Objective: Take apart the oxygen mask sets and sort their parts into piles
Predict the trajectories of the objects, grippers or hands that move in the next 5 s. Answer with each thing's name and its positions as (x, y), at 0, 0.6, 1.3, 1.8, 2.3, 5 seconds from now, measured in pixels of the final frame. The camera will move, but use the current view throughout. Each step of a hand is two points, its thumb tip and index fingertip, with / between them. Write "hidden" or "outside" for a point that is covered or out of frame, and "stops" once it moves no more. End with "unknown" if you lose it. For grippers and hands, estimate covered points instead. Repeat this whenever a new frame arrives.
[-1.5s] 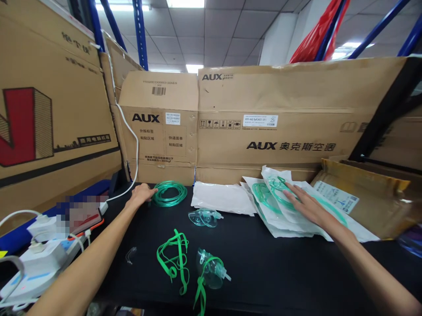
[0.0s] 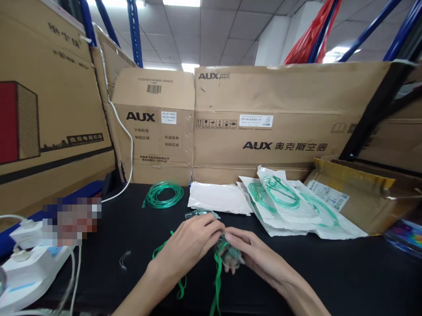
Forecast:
clear green oxygen mask: (228, 253) (248, 227) (239, 239) (257, 231) (275, 223) (233, 255)
green elastic strap: (218, 279) (222, 228) (228, 241) (219, 226) (197, 222) (166, 242)
left hand: (220, 233)/(223, 235) (212, 227)/(211, 239) (220, 235)/(223, 239) (201, 227)/(203, 234) (180, 220)/(181, 228) (220, 251)/(219, 249)
right hand: (224, 232)/(216, 239) (244, 221)/(242, 215) (233, 240)/(229, 223) unknown

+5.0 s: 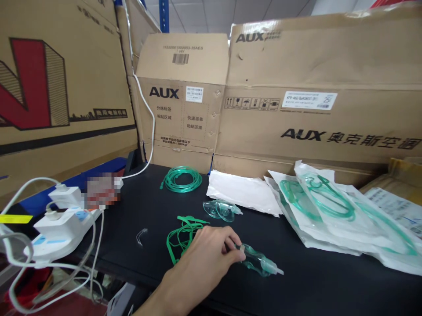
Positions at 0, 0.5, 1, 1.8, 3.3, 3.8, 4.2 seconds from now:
clear green oxygen mask: (258, 262) (251, 252) (255, 248) (249, 246) (257, 257) (254, 262) (257, 259)
metal nose clip: hidden (242, 246) (247, 241) (240, 241) (254, 248) (244, 254) (243, 249)
left hand: (245, 255)/(243, 252) (248, 243)/(250, 244) (246, 234)/(251, 238) (240, 237)/(244, 236) (253, 254)/(253, 255) (247, 268)/(254, 249) (245, 260)/(252, 245)

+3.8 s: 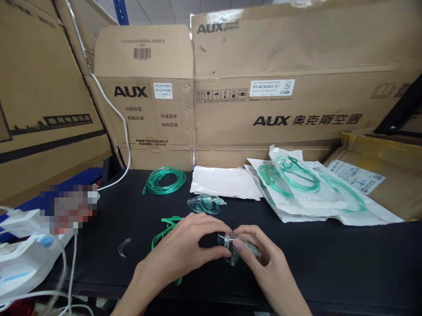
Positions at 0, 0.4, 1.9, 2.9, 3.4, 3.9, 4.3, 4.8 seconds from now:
clear green oxygen mask: (236, 247) (238, 243) (250, 239) stops
metal nose clip: (227, 241) (224, 237) hidden (129, 242) (131, 246) (135, 246) (142, 248) (138, 242)
bent metal nose clip: (123, 247) (123, 247) hidden (128, 245) (130, 248) (134, 248) (142, 249) (138, 243)
left hand: (230, 254)/(234, 235) (227, 247)/(232, 231) (132, 233)/(126, 236) (131, 240)/(126, 242) (128, 244)/(127, 250) (138, 241)/(135, 246) (139, 245)/(143, 248) (134, 244)/(134, 246)
right hand: (233, 239)/(234, 236) (231, 247)/(232, 233) (246, 233)/(241, 228) stops

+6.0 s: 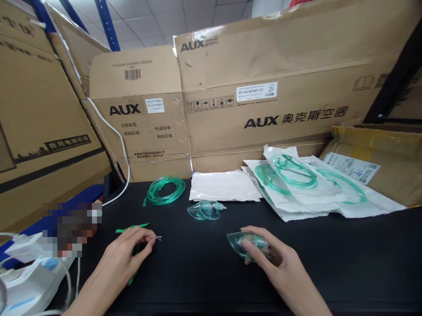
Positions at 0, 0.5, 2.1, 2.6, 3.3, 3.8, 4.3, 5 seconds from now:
clear green oxygen mask: (247, 244) (239, 246) (208, 209) (209, 210) (202, 210) stops
metal nose clip: (158, 238) (170, 249) (167, 254) stops
bent metal nose clip: (158, 239) (170, 249) (167, 254) stops
white and clear packaging pouch: (292, 171) (292, 171) (292, 171) (292, 171) (292, 171) (296, 174) (295, 180) (275, 178)
coiled green oxygen tube: (295, 173) (295, 173) (295, 173) (295, 173) (295, 173) (295, 173) (297, 178) (283, 182)
clear oxygen mask with green strap: (282, 162) (282, 162) (282, 162) (282, 162) (282, 162) (282, 162) (286, 164) (262, 173)
left hand: (154, 239)/(155, 242) (165, 249)/(167, 250) (203, 208)/(210, 202) (204, 210)/(206, 202) (273, 256)/(292, 230) (298, 187)/(289, 186) (279, 156)/(273, 156) (248, 147)/(240, 155)
right hand: (243, 238)/(241, 233) (238, 248)/(232, 233) (216, 211)/(205, 196) unknown

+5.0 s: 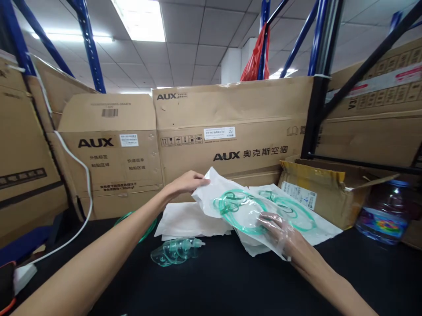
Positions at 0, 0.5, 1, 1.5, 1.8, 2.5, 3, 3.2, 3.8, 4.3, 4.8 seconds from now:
white and clear packaging pouch: (237, 209) (192, 215) (195, 216) (192, 218) (182, 222) stops
coiled green oxygen tube: (245, 212) (245, 231) (245, 270) (242, 278) (227, 269) (231, 299) (218, 301) (215, 299) (210, 307) outside (218, 312)
clear oxygen mask with green strap: (228, 205) (228, 224) (229, 265) (226, 267) (202, 266) (182, 278) (176, 280) (177, 281) (181, 288) (186, 301) outside
left hand: (211, 181)/(206, 188) (170, 201)/(168, 195) (193, 228)/(197, 219) (213, 221)/(213, 213) (214, 201)/(240, 244) (196, 260)/(191, 275) (191, 266)/(186, 277) (192, 273)/(187, 277) (194, 283)/(189, 279) (193, 269)/(189, 297) (188, 291)/(187, 312)

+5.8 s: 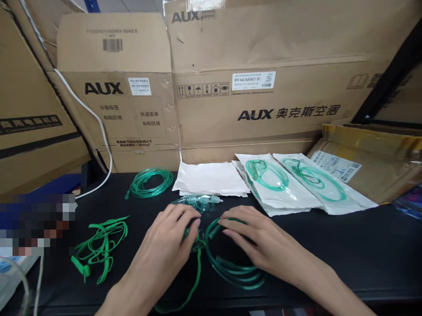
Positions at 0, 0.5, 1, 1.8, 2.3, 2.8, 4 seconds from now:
coiled green oxygen tube: (235, 252) (246, 260) (256, 241) (149, 183) stops
clear oxygen mask with green strap: (193, 239) (187, 246) (187, 246) (187, 246) (186, 239) (201, 233) (210, 213)
left hand: (196, 222)/(200, 220) (265, 297)/(259, 288) (227, 260)/(245, 251) (133, 187)/(141, 176) (191, 251)/(192, 223) (198, 247)/(210, 224) (205, 229)/(211, 228)
right hand: (227, 232)/(217, 227) (283, 314)/(265, 275) (292, 260)/(273, 237) (156, 179)/(152, 173) unknown

